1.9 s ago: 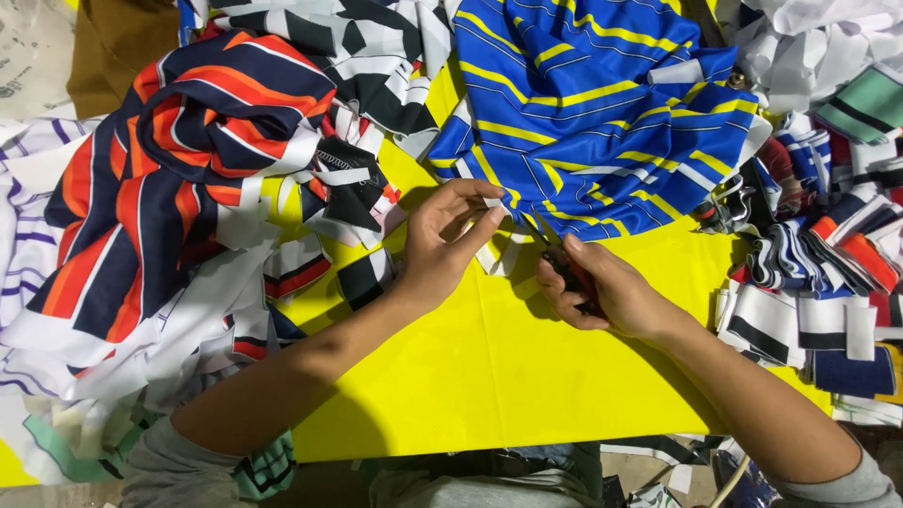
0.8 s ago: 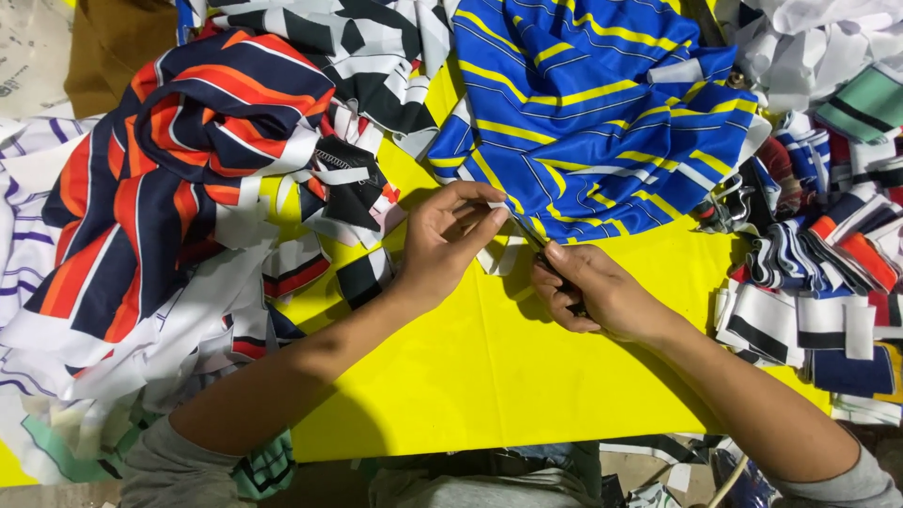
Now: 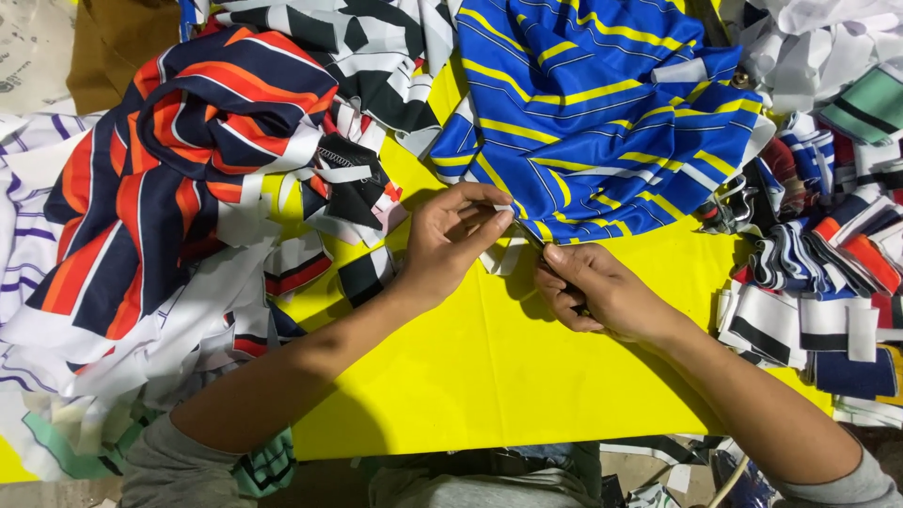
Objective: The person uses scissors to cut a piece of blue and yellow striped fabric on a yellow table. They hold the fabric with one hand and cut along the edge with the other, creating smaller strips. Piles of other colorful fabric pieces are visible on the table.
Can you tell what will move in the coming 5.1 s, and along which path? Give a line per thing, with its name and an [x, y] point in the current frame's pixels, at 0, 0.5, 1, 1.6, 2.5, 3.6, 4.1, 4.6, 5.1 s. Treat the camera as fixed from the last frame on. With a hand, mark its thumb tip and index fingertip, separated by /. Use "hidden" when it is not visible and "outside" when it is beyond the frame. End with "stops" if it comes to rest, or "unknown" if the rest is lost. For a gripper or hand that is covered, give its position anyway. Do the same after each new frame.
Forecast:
small red and green thread snips: [552, 257] [550, 257] [549, 256] [558, 258] [600, 234] [553, 246] [559, 241] hidden hidden
left hand: [510, 223]/[509, 202] [511, 224]/[511, 204] [508, 220]/[508, 200] [503, 212]/[514, 189] [541, 245]/[541, 221] [516, 237]/[519, 223] stops
right hand: [556, 245]/[559, 296] [554, 245]/[559, 298] [553, 245]/[559, 301] [562, 243]/[563, 301] [543, 243]/[546, 234] [540, 266]/[542, 223] [552, 257]/[550, 222] stops

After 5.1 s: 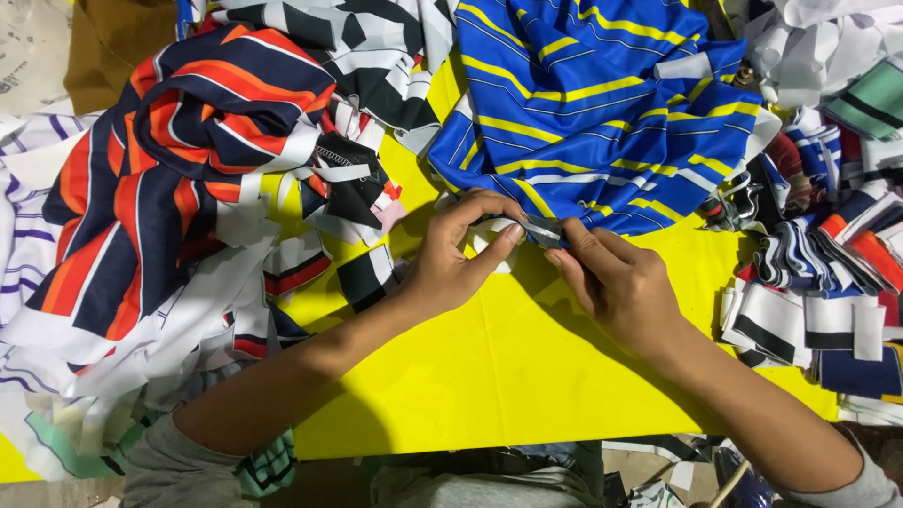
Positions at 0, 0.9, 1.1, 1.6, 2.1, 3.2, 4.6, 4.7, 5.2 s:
blue and yellow striped fabric: [594, 117] [593, 117] [593, 115] [594, 115] [596, 113] [597, 112] [625, 116] [624, 116] [651, 112]
small red and green thread snips: hidden hidden hidden hidden [575, 247] [591, 242] [692, 118] [668, 143] [627, 179]
left hand: [514, 230]/[521, 217] [514, 224]/[521, 217] [515, 223]/[521, 217] [516, 223]/[522, 218] [516, 219]/[535, 209] [526, 227]/[490, 198] [497, 233]/[496, 196] [502, 222]/[498, 206] [546, 134]/[546, 134]
right hand: [559, 258]/[556, 223] [556, 259]/[551, 226] [555, 257]/[550, 224] [558, 257]/[550, 226] [529, 267]/[553, 232] [556, 240]/[556, 229] [673, 115]/[641, 127] [631, 149]/[596, 183] [610, 178]/[574, 201]

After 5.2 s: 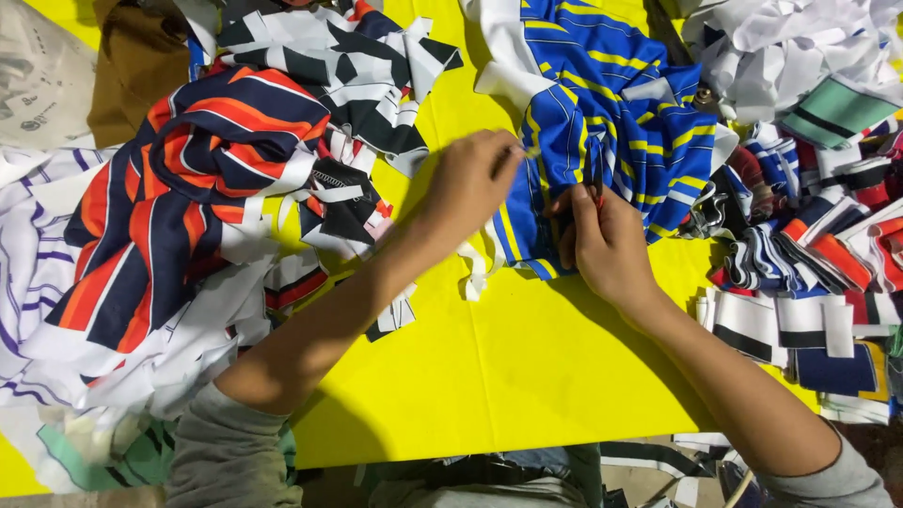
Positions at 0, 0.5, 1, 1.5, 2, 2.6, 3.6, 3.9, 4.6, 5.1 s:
blue and yellow striped fabric: [610, 130] [592, 133] [592, 133] [585, 129] [582, 151] [574, 169] stops
small red and green thread snips: [597, 190] [587, 219] [565, 268] [567, 266] [566, 288] [526, 319] [528, 305] [529, 303] [525, 299] [519, 301]
left hand: [521, 153]/[522, 153] [505, 260]/[473, 243] [506, 275]/[491, 262] [499, 261]/[503, 236] [501, 261]/[490, 229] [487, 259]/[484, 216] [501, 278]/[494, 219] [499, 279]/[489, 220] [493, 268]/[483, 220] [487, 260]/[475, 217]
right hand: [581, 191]/[550, 213] [568, 217]/[547, 260] [531, 268]/[540, 269] [534, 265]/[542, 255] [541, 283]/[541, 271] [526, 283]/[507, 341] [527, 285]/[516, 324] [532, 287]/[519, 322] [529, 287]/[509, 321] [518, 281]/[512, 331]

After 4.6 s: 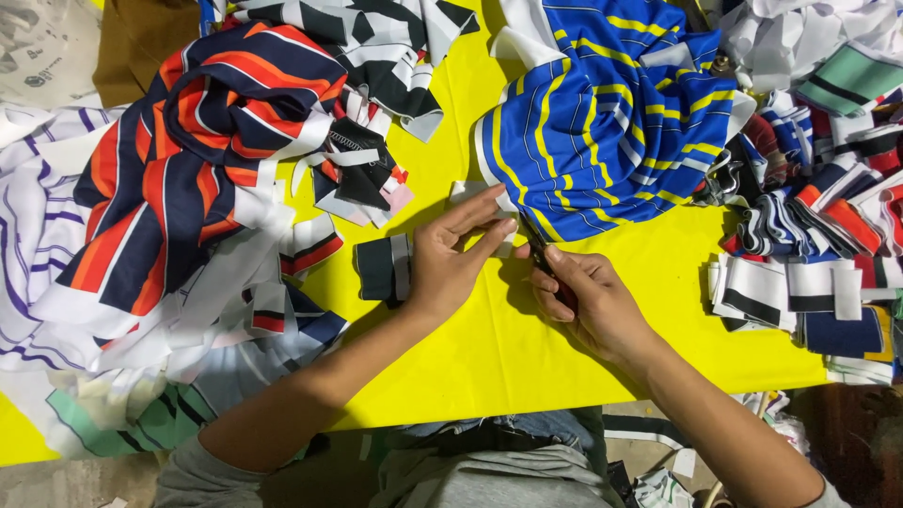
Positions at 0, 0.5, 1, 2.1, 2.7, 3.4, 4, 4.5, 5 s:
left hand: [513, 229]/[503, 181] [507, 221]/[496, 178] [510, 227]/[504, 178] [511, 223]/[501, 179] [518, 232]/[504, 185] [521, 235]/[510, 187] [523, 238]/[511, 187] [528, 245]/[515, 189] [534, 249]/[517, 190]
right hand: [549, 248]/[528, 282] [540, 240]/[533, 290] [547, 240]/[537, 286] [543, 243]/[533, 293] [541, 250]/[539, 302] [545, 247]/[546, 297] stops

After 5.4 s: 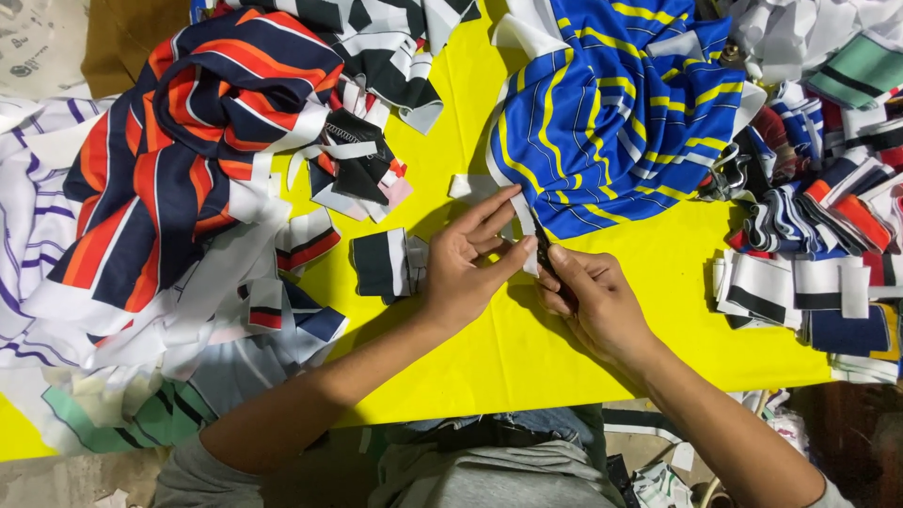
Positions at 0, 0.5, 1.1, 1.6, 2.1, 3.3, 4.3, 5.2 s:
blue and yellow striped fabric: [612, 110] [615, 110] [615, 109] [614, 110] [614, 110] [610, 110] [624, 92] [621, 98]
small red and green thread snips: [546, 254] [549, 253] [550, 252] [550, 251] [552, 250] [559, 216] [626, 123] [626, 143]
left hand: [536, 249]/[519, 187] [540, 255]/[526, 190] [539, 260]/[525, 191] [540, 266]/[525, 192] [541, 267]/[526, 191] [485, 201]/[480, 178] [531, 215]/[548, 203] [491, 61]/[478, 38]
right hand: [552, 246]/[548, 293] [556, 247]/[549, 293] [558, 242]/[553, 286] [556, 243]/[546, 287] [558, 242]/[545, 284] [571, 226]/[540, 216] [572, 142]/[599, 122] [607, 145]/[613, 134]

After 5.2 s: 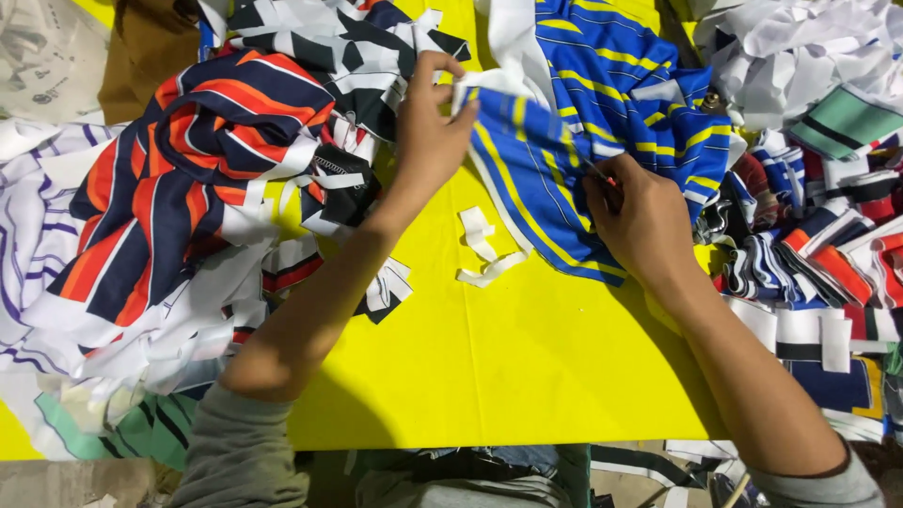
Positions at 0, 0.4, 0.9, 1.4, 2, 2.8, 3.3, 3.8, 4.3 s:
blue and yellow striped fabric: [600, 141] [589, 132] [597, 118] [580, 129] [574, 129] [570, 131] stops
small red and green thread snips: [607, 183] [600, 227] [604, 226] [602, 230] [599, 262] [571, 236] [562, 236] [573, 259] [556, 261]
left hand: [476, 101]/[463, 81] [511, 253]/[520, 220] [507, 165]/[508, 105] [503, 233]/[492, 181] [525, 268]/[532, 261] [520, 245]/[514, 216] [519, 227]/[506, 189] [521, 239]/[509, 184] [531, 253]/[522, 188]
right hand: [588, 185]/[594, 174] [558, 241]/[568, 226] [593, 241]/[589, 213] [580, 242]/[581, 210] [584, 286]/[589, 278] [550, 258]/[561, 265] [564, 238]/[568, 278] [569, 228]/[563, 283] [557, 235]/[553, 295]

